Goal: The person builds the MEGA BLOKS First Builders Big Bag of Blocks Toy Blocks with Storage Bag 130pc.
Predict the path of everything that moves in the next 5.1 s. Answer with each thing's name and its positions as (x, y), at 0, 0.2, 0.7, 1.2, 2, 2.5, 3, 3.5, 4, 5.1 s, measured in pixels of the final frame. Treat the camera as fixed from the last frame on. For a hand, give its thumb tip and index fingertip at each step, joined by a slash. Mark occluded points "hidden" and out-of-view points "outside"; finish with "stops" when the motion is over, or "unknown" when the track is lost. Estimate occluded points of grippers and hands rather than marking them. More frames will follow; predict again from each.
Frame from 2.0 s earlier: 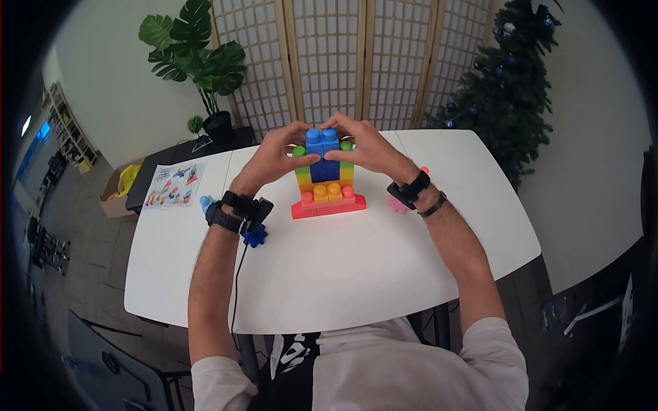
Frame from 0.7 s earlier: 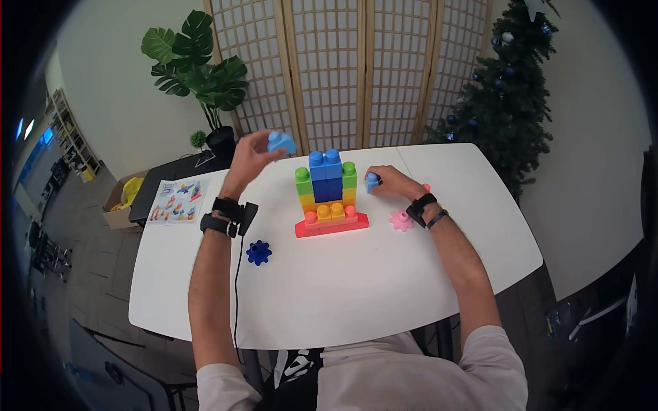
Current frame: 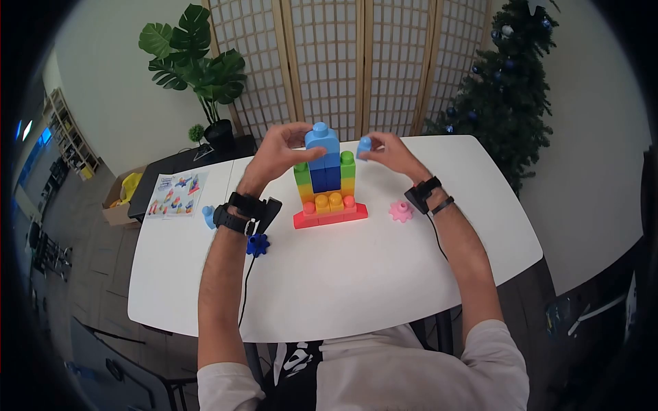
small light blue single-stud block: (364, 148) (346, 108) (317, 123) (320, 120) (316, 122) stops
light blue gear-mount block: (209, 216) (209, 216) (209, 216) (209, 216) (209, 216) (215, 214) (302, 194) (317, 197) (318, 199) (315, 189)
coral gear-mount block: (424, 185) (424, 185) (424, 185) (424, 185) (424, 185) (419, 186) (419, 183) (419, 182) (395, 173) (336, 186)
left hand: (321, 150)/(319, 133) (322, 152)/(321, 135) (325, 154)/(324, 137) (324, 178)/(318, 151) (208, 212)/(199, 200) (214, 204)/(205, 201) (294, 190)/(295, 178) (312, 192)/(316, 185) (313, 195)/(316, 187) (310, 185)/(313, 178)
right hand: (361, 155)/(363, 146) (344, 111)/(343, 99) (316, 135)/(313, 118) (328, 148)/(323, 123) (418, 175)/(427, 164) (424, 177)/(425, 171) (425, 174)/(424, 169) (423, 174)/(423, 170) (404, 163)/(403, 156) (342, 177)/(343, 174)

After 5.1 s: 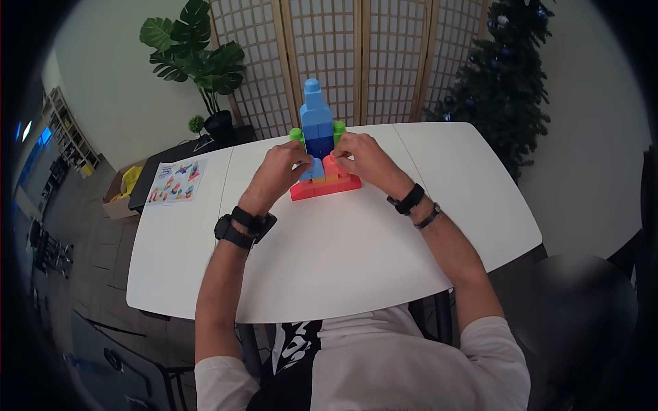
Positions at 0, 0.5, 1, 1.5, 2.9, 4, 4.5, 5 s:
multicolored block tower with red base: (321, 156) (321, 156) (321, 156) (321, 156) (314, 142) (314, 141) (311, 139) (308, 139)
wide light blue rounded block: (316, 114) (316, 114) (316, 114) (316, 114) (316, 114) (306, 96) (303, 94) (300, 94)
small light blue single-stud block: (313, 92) (313, 92) (313, 92) (313, 92) (313, 92) (303, 77) (300, 74) (297, 75)
coral gear-mount block: (333, 165) (332, 158) (332, 158) (332, 158) (332, 158) (332, 152) (331, 150) (327, 150)
dark blue gear: (255, 224) (255, 224) (257, 227) (292, 187) (308, 176) (310, 169) stops
left hand: (307, 164)/(310, 158) (278, 158)/(272, 148) (261, 243)/(253, 218) (285, 194)/(289, 176) (311, 189)/(289, 135) (316, 182)/(301, 138) (319, 178)/(302, 138) (318, 173)/(301, 139)
right hand: (339, 156)/(340, 154) (344, 149)/(345, 143) (350, 182)/(349, 146) (340, 180)/(337, 147) (317, 177)/(313, 169) (320, 170)/(317, 162) (323, 165)/(328, 162) (332, 158)/(330, 157)

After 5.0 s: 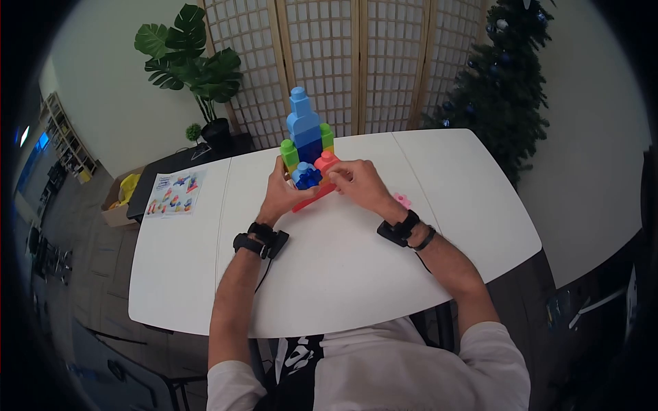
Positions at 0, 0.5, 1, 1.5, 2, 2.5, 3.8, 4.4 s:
pink gear: (402, 200) (398, 204) (344, 173) (336, 168) (333, 166) (332, 167) (334, 180) (334, 180)
left hand: (319, 187)/(300, 152) (316, 186)/(297, 150) (321, 194)/(298, 147) (315, 191)/(298, 150) (317, 192)/(298, 150) (310, 198)/(300, 159) (312, 145)/(294, 106) (323, 132)/(318, 115)
right hand: (332, 172)/(330, 171) (401, 206)/(397, 195) (347, 176)/(352, 171) (337, 171)/(344, 168) (334, 172)/(338, 163) (353, 201)/(358, 195) (347, 200)/(343, 179) (333, 120)/(329, 104)

